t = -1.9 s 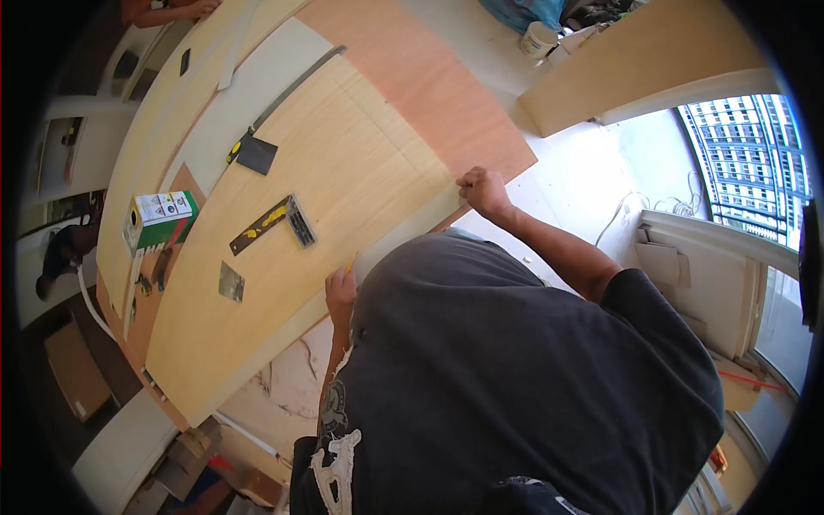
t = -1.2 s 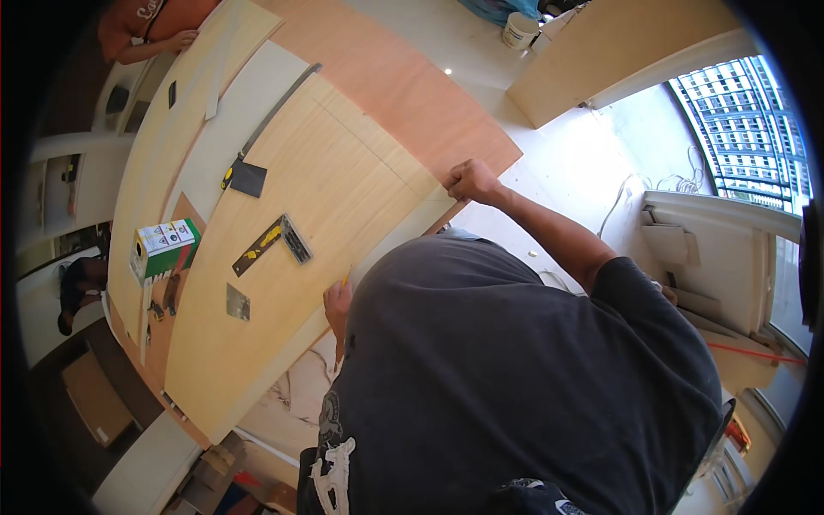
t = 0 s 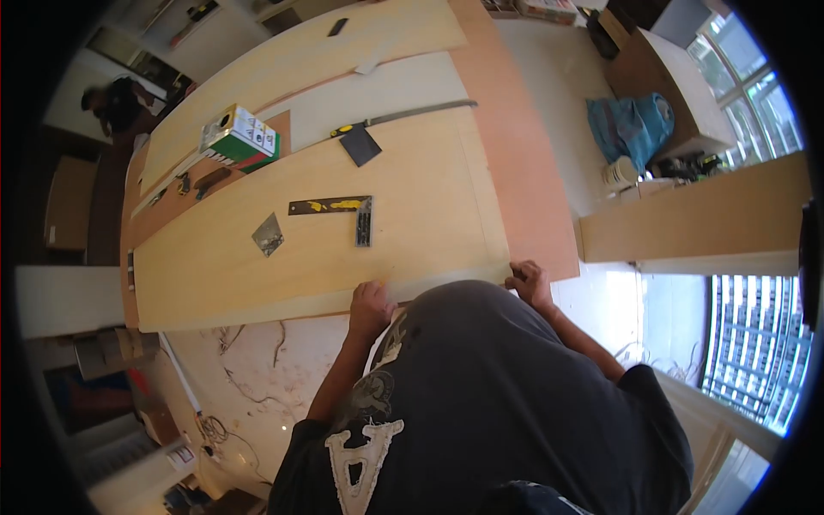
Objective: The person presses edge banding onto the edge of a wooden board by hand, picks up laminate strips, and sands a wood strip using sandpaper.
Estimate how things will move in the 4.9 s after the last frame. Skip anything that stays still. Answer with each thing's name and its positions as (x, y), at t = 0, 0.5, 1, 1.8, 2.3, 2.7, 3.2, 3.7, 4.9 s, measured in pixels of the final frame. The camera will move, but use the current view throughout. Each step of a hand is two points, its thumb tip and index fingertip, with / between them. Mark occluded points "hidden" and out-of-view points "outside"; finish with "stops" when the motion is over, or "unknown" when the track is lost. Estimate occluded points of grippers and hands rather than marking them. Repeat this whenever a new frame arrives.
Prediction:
yellow pencil: (364, 321) (345, 350) hidden hidden hidden (305, 348) (99, 400) hidden hidden
long pale edge banding strip: (322, 304) (305, 303) stops
left hand: (394, 305)/(386, 286) (365, 351)/(357, 351) (385, 357)/(380, 359) (377, 358)/(375, 363) (378, 360)/(374, 363) (310, 345)/(313, 344) (120, 426)/(101, 389) unknown
right hand: (511, 281)/(513, 268) (512, 269)/(519, 254) (473, 299)/(442, 288) (473, 282)/(485, 287) (473, 279)/(481, 284) (473, 275)/(476, 272) (462, 273)/(473, 277) (462, 274)/(467, 268) (478, 270)/(480, 266)

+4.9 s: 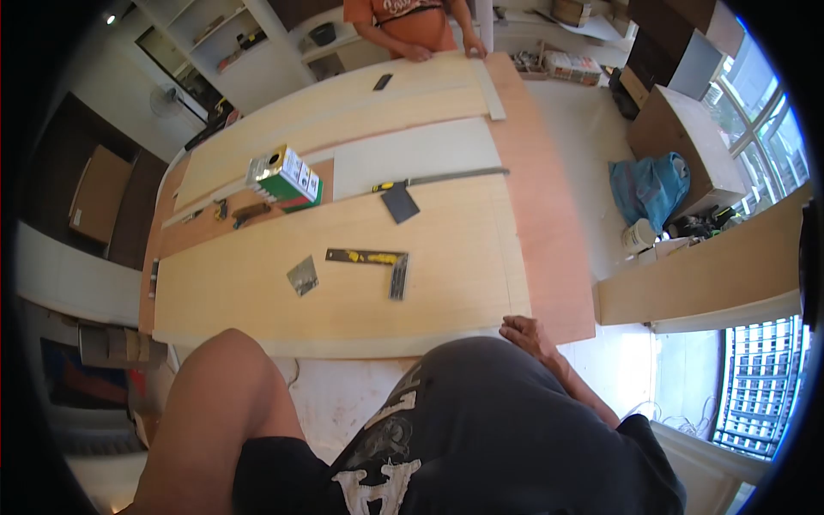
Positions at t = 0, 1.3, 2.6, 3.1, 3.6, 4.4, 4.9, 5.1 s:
long pale edge banding strip: (328, 348) (328, 348) (328, 348) (328, 348) (328, 348) (249, 341) (235, 346) (235, 346)
right hand: (504, 328)/(505, 325) (506, 328)/(508, 323) (438, 314)/(431, 264) (417, 354)/(421, 339) (289, 397)/(286, 388) (220, 342)/(222, 336) (230, 322)/(235, 304) (226, 332)/(239, 308)

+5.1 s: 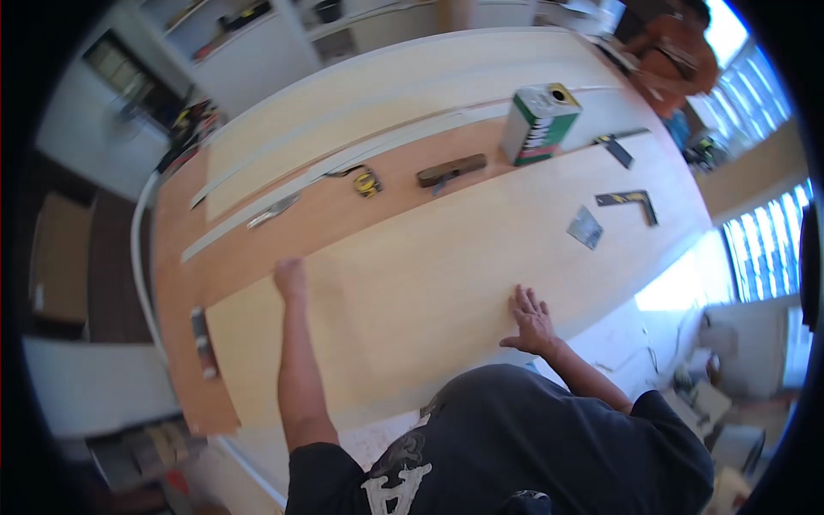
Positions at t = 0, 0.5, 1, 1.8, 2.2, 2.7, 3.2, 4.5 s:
silver metal knife: (273, 211) (280, 206) (282, 218) (410, 303) (410, 322) stops
long pale edge banding strip: (515, 357) (515, 357) (515, 357) (515, 357) (540, 339) (533, 335) stops
left hand: (297, 260)/(296, 260) (280, 224)/(266, 207) (283, 232)/(279, 233) (409, 322)/(404, 318) (462, 353)/(459, 340) (450, 372)/(442, 366) (442, 370)/(433, 366) (444, 371)/(445, 367)
right hand: (505, 344)/(515, 300) (492, 339)/(512, 297) (494, 337)/(514, 297) (530, 348)/(538, 315) (573, 344)/(569, 324) (574, 340)/(572, 332) stops

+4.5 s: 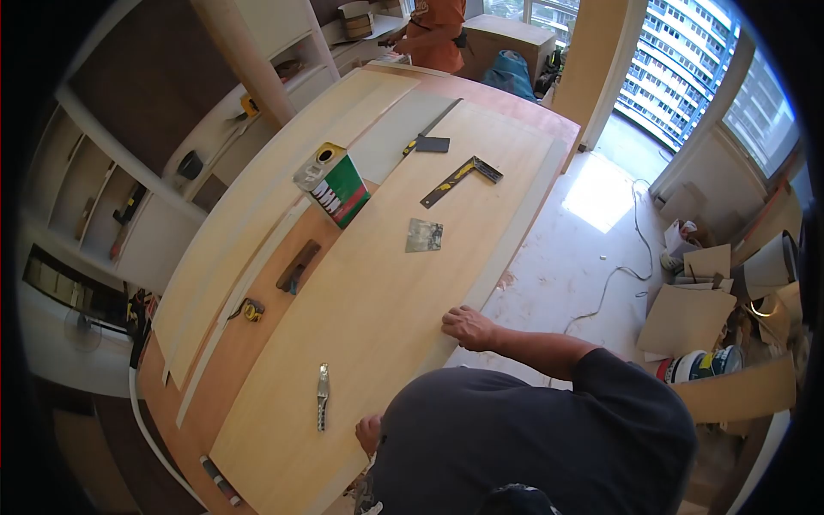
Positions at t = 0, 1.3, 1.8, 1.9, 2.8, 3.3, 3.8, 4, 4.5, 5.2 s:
left hand: (379, 420)/(375, 417) (383, 438)/(369, 431) (366, 422)/(356, 417) stops
right hand: (461, 341)/(452, 332) (461, 340)/(451, 334) (458, 341)/(449, 338) (456, 343)/(449, 340) (452, 349)/(443, 342) (450, 340)/(462, 319) (463, 321)/(468, 325) stops

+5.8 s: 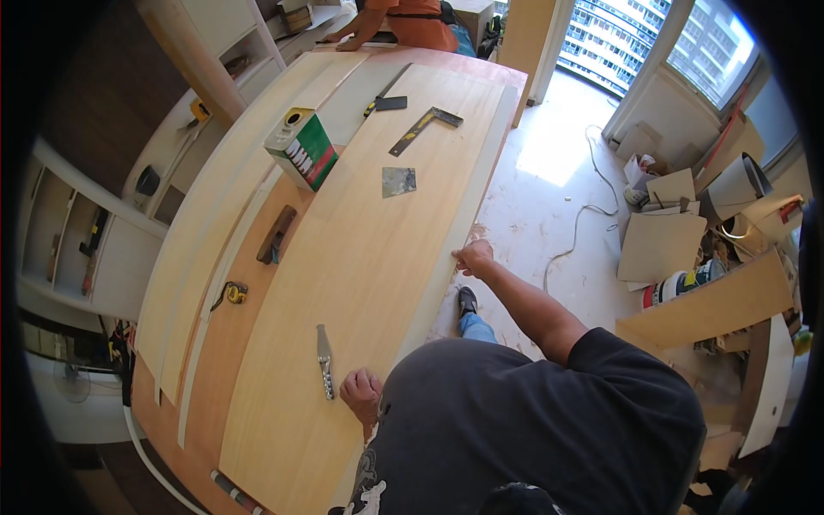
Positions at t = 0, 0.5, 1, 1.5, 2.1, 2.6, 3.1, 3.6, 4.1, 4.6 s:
long pale edge banding strip: (431, 303) (431, 303) (428, 307) (427, 306) (427, 305) (426, 311) (402, 364) (397, 372) stops
left hand: (371, 376)/(363, 370) (371, 376)/(363, 369) (376, 379)/(368, 371) (384, 395)/(379, 384) (388, 398)/(381, 389) (379, 411)/(373, 404) (347, 487)/(341, 503) (343, 499)/(350, 497) (338, 493)/(348, 496) (333, 492)/(342, 496)
right hand: (452, 252)/(458, 260) (452, 252)/(458, 260) (456, 224)/(480, 222) (455, 220)/(473, 222) (455, 221)/(472, 222) (462, 225)/(469, 230) stops

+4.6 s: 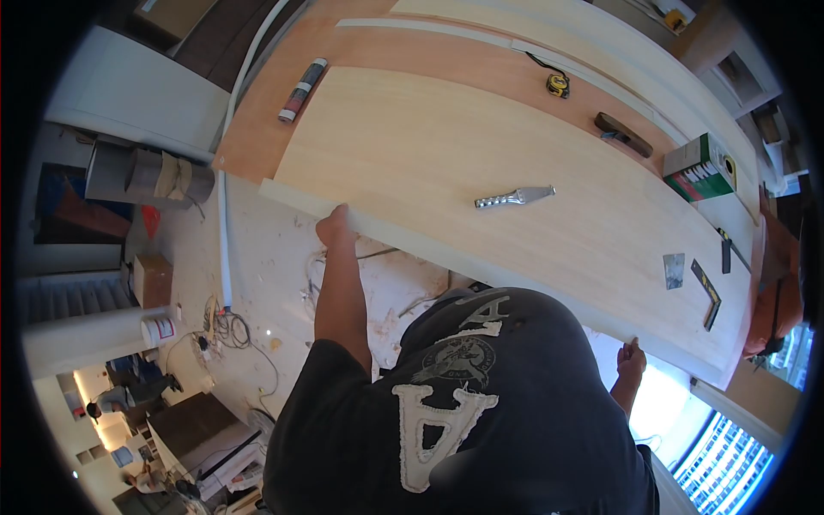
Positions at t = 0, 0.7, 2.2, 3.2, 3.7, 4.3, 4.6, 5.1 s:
long pale edge banding strip: (507, 278) (506, 277) (503, 277) (473, 260) (411, 242) stops
left hand: (346, 205)/(340, 214) (341, 207)/(337, 216) (318, 217)/(325, 224) (277, 236)/(274, 239) (263, 177)/(265, 178) (275, 183)/(274, 177) (271, 182)/(273, 177) (266, 184)/(269, 183)
right hand: (636, 337)/(632, 340) (637, 338)/(632, 339) (637, 338)/(632, 342) (488, 273)/(502, 280) stops

